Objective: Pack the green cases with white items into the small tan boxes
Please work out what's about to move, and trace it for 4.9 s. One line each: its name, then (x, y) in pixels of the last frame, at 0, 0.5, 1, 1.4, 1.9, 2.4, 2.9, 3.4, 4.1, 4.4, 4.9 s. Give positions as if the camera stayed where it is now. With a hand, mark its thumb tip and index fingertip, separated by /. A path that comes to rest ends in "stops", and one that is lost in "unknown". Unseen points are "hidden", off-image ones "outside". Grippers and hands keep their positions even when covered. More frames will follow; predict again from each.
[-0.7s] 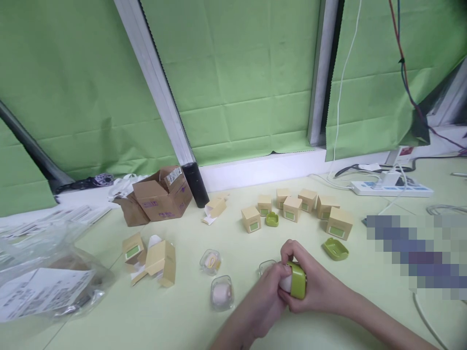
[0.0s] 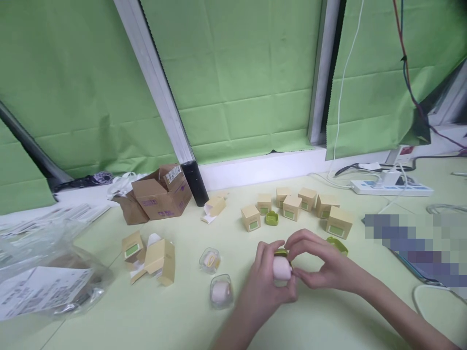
green case lid: (282, 254) (291, 262) (289, 260) (292, 260) (289, 256) (299, 238) (296, 249) (313, 275) (309, 274) (306, 271) (301, 264)
white roll-shaped item: (282, 269) (291, 279) (288, 273) (292, 273) (288, 269) (288, 236) hidden hidden hidden hidden hidden
clear plastic case base: (264, 267) (264, 267) (264, 267) (264, 267) (264, 267) (274, 278) (291, 272) (304, 283) hidden hidden hidden
small tan box with green label: (159, 259) (159, 259) (159, 259) (159, 259) (159, 259) (159, 259) (159, 259) (159, 259) (161, 262) (168, 240) (267, 253)
left hand: (291, 282)/(287, 248) (293, 299)/(297, 268) (299, 289)/(299, 262) (305, 285)/(301, 261) (304, 280)/(298, 260) (290, 303)/(275, 256) (319, 310)/(288, 262) (324, 301)/(303, 267) (167, 252)/(159, 249) (172, 239)/(155, 224) (255, 232)/(265, 234)
right hand: (300, 269)/(291, 266) (309, 284)/(305, 285) (306, 277)/(300, 276) (310, 278)/(304, 278) (305, 274)/(302, 272) (292, 244)/(290, 231) (302, 262)/(287, 240) (318, 288)/(301, 261) (312, 282)/(298, 277) (308, 279)/(290, 262) (311, 274)/(299, 271)

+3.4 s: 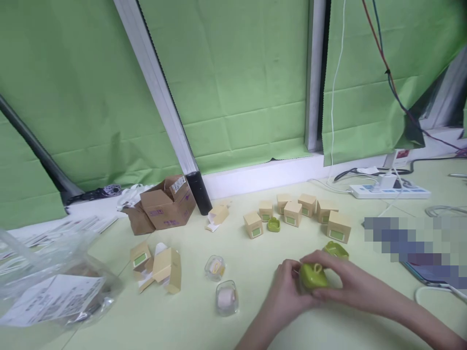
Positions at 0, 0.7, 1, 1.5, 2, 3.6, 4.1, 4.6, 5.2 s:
green case lid: (313, 277) (309, 276) (306, 273) (302, 268) (303, 259) hidden hidden hidden hidden
clear plastic case base: (304, 284) hidden hidden hidden (300, 271) hidden hidden hidden hidden
small tan box with green label: (167, 267) (169, 268) (176, 245) (266, 255) (270, 259) (270, 266) (277, 272) (286, 276) (296, 281)
left hand: (324, 303)/(304, 271) (173, 259)/(166, 257) (179, 245)/(163, 232) (256, 237)/(266, 238) (255, 245)/(274, 250) (258, 252)/(278, 261) (269, 257)/(285, 261) (283, 265)/(274, 251) (305, 301)/(278, 249)
right hand: (318, 289)/(301, 264) (312, 284)/(299, 280) (308, 281)/(291, 265) (312, 277)/(300, 274) (299, 268)/(289, 249) (294, 311)/(279, 305) (291, 297)/(286, 294) (297, 296)/(293, 257) (294, 267)/(286, 269)

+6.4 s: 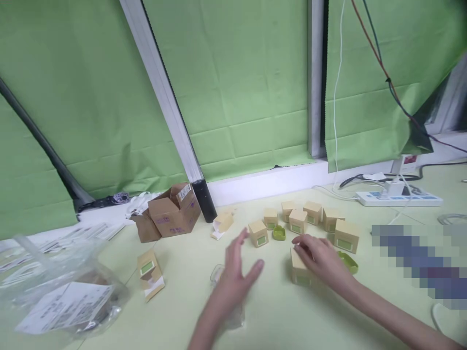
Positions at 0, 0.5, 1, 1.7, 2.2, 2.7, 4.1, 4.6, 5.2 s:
small tan box with green label: (303, 266) (301, 242) stops
small tan box with green label: (150, 270) (166, 252) (205, 248) stops
small tan box with open flaps: (223, 223) (219, 225) (227, 227) (238, 230) stops
clear plastic case base: (217, 275) (217, 275) (219, 278) (258, 269) (290, 262) (284, 274) hidden (282, 263) (282, 263)
white roll-shaped item: (222, 277) (222, 277) (221, 277) (264, 279) (302, 281) (352, 266) (325, 253) (319, 269) (320, 270)
green case lid: (348, 262) (348, 262) (348, 262) (348, 262) (348, 262) (343, 260) (289, 258) (295, 265) (296, 265)
left hand: (257, 261)/(245, 233) (171, 269)/(172, 259) (220, 287)/(218, 258) (270, 283)/(293, 260) (280, 279)/(303, 258) (295, 289)/(274, 252) (284, 260)/(294, 258) (297, 267)/(303, 265) (294, 268)/(301, 267)
right hand: (298, 247)/(295, 246) (231, 238)/(222, 230) (226, 240)/(225, 233) (283, 256)/(275, 268) (293, 253)/(288, 269) (355, 269)/(358, 277) (305, 248)/(302, 240) (299, 265)/(296, 266) (299, 264)/(295, 272)

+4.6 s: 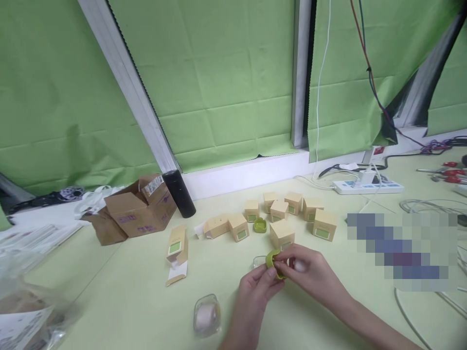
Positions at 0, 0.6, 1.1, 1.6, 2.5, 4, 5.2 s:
white roll-shaped item: (299, 264) (300, 266) (300, 264) (303, 269) (308, 280) (281, 288) (282, 292)
green case lid: (275, 264) (276, 265) (280, 267) (277, 270) (286, 285) (271, 290) (272, 292)
left hand: (276, 268)/(283, 263) (274, 269)/(281, 266) (278, 274)/(278, 269) (276, 271)/(279, 268) (277, 289)/(269, 286) unknown
right hand: (279, 264)/(276, 264) (279, 264)/(275, 271) (281, 266)/(276, 274) (283, 266)/(276, 271) (289, 307)/(281, 277) (276, 298)/(262, 280) (280, 301)/(268, 287)

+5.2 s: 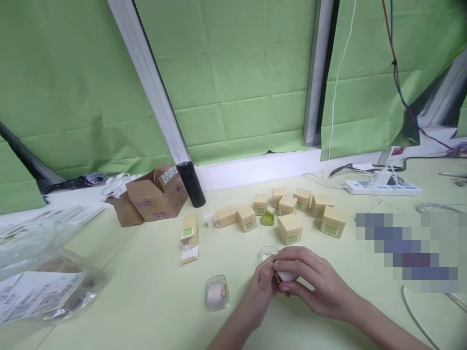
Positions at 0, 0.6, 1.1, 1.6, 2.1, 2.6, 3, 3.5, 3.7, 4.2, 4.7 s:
small tan box with green label: (190, 234) (190, 234) (190, 234) (190, 234) (190, 234) (190, 234) (190, 234) (190, 234) (193, 225) (207, 214) (294, 280)
clear plastic case base: (268, 253) (268, 253) (268, 253) (268, 253) (268, 253) (271, 260) (281, 277) (281, 272) (280, 270) (280, 265) (294, 227)
white roll-shaped item: (287, 275) (280, 275) (275, 275) (277, 274) (277, 274) (290, 239) hidden hidden hidden hidden hidden
green case lid: (277, 275) (277, 262) (275, 264) (276, 264) (273, 264) (299, 237) (286, 267) (282, 270) (285, 269) (286, 257) (309, 228)
left hand: (274, 260)/(287, 272) (284, 264)/(285, 257) (288, 275)/(283, 267) (292, 274)/(286, 273) (284, 264)/(282, 267) (280, 274)/(267, 246) (283, 293)/(275, 250) (256, 254)/(249, 225) (207, 225)/(197, 217) (220, 219)/(197, 204) (303, 287)/(284, 244)
right hand: (286, 283)/(274, 269) (292, 280)/(276, 254) (296, 279)/(287, 279) (298, 282)/(289, 280) (294, 285)/(282, 266) (290, 247)/(290, 227) (284, 281)/(271, 261) (282, 281)/(272, 264) (284, 285)/(277, 266) (281, 267)/(276, 242) (306, 223)/(293, 221)

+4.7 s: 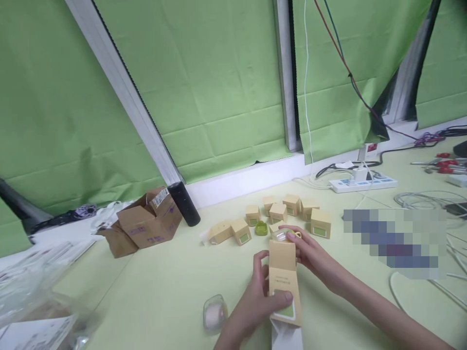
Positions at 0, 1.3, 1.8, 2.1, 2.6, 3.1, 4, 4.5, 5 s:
small tan box with green label: (285, 290) (254, 269) (263, 277) (275, 280) (276, 282) (278, 285) (300, 249) stops
clear plastic case base: (215, 315) (215, 315) (215, 315) (215, 315) (215, 315) (215, 315) (233, 302) (252, 273) (255, 269)
white roll-shaped item: (214, 316) (214, 316) (214, 316) (214, 316) (214, 316) (214, 316) (234, 301) (253, 277) (252, 275)
green case lid: (261, 228) (261, 228) (261, 228) (261, 228) (261, 228) (261, 228) (269, 242) (275, 252) (285, 266)
left hand: (292, 295)/(275, 254) (251, 264)/(250, 254) (270, 274)/(264, 258) (293, 298)/(274, 263) (294, 299)/(277, 263) (294, 301)/(274, 260) (245, 312)/(237, 288) (243, 256)/(259, 263) (249, 265)/(255, 261)
right hand: (290, 231)/(281, 230) (276, 299)/(260, 295) (277, 283)/(271, 248) (273, 264)/(271, 266) (272, 264)/(273, 269) (271, 266)/(272, 265) (244, 233)/(243, 225) (275, 244)/(275, 253) (267, 276)/(265, 255)

